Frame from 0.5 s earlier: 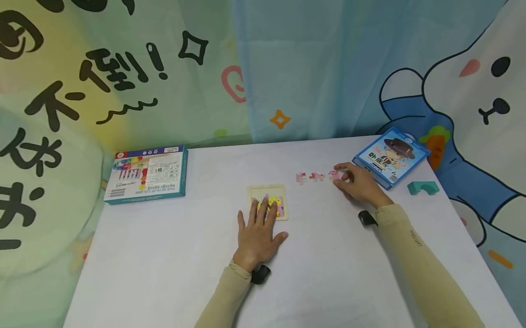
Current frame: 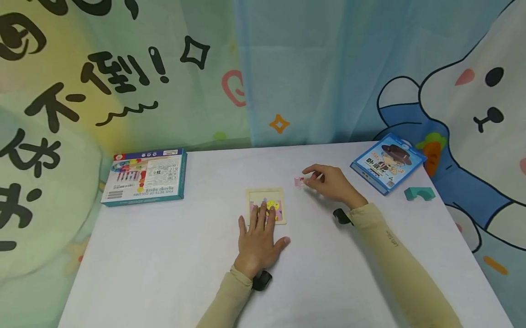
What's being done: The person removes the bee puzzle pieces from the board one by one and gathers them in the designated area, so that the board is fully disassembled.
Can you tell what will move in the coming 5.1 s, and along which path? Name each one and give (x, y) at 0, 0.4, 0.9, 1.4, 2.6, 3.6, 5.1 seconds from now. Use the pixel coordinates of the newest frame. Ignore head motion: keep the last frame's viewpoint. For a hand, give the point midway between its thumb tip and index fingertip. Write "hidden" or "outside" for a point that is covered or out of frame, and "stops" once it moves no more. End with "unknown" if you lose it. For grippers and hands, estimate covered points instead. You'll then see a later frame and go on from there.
right hand: (310, 177) (275, 185) (261, 192) (260, 198) (265, 201) (262, 195) (261, 199)

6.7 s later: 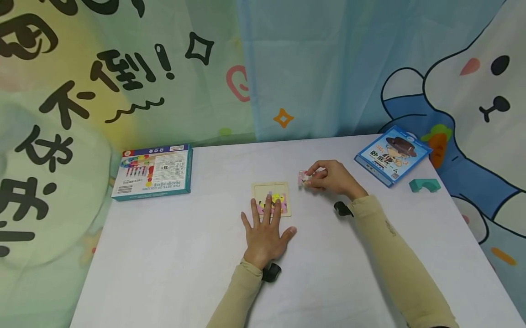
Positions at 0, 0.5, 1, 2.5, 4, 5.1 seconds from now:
pink puzzle piece with bee tail: (304, 179) (307, 191) (306, 191) (306, 188) hidden hidden
right hand: (312, 180) (315, 188) (317, 189) (316, 189) (284, 188) (276, 192)

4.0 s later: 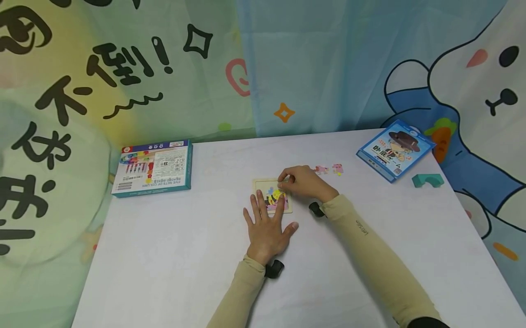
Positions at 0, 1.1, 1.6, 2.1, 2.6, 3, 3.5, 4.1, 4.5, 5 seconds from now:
puzzle piece with bee stripes and blue wing: (271, 195) (272, 195) (271, 194) (270, 194) (269, 194) (270, 194) (271, 196) (280, 185) (299, 178) (319, 180)
right hand: (285, 184) (277, 189) (276, 191) (276, 190) (276, 191) (276, 190) (278, 193) (287, 180) (305, 173) (326, 175)

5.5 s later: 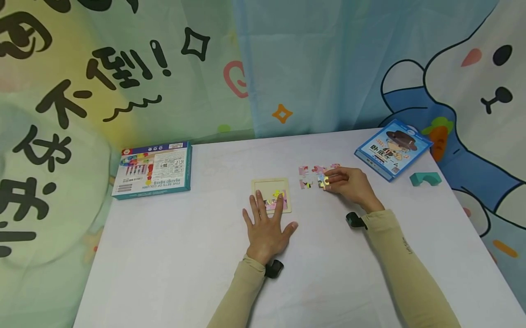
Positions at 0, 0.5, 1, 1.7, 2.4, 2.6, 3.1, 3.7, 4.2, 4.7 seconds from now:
right hand: (330, 180) (331, 182) (331, 182) (331, 181) (330, 179) (321, 176) (291, 187) (284, 192) stops

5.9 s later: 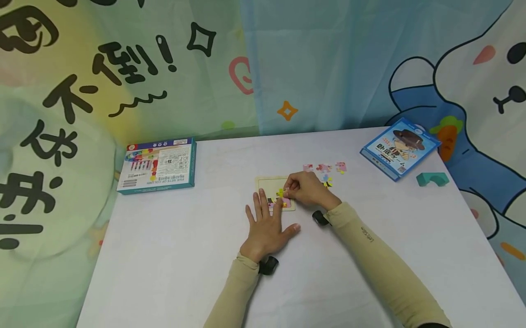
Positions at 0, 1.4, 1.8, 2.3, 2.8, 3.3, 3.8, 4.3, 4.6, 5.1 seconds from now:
puzzle piece with yellow bee head: (283, 193) (289, 182) (304, 178) (330, 176) (344, 180) (342, 186) stops
right hand: (292, 192) (296, 182) (311, 177) (338, 173) (352, 176) (351, 184) stops

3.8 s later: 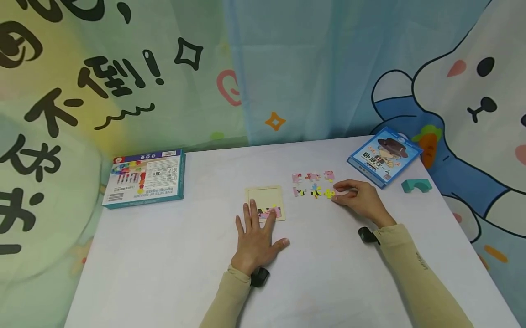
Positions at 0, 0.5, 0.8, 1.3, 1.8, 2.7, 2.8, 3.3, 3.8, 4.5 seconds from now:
right hand: (339, 191) (339, 192) (338, 191) (339, 191) (328, 185) (261, 203) (261, 205) (264, 209) stops

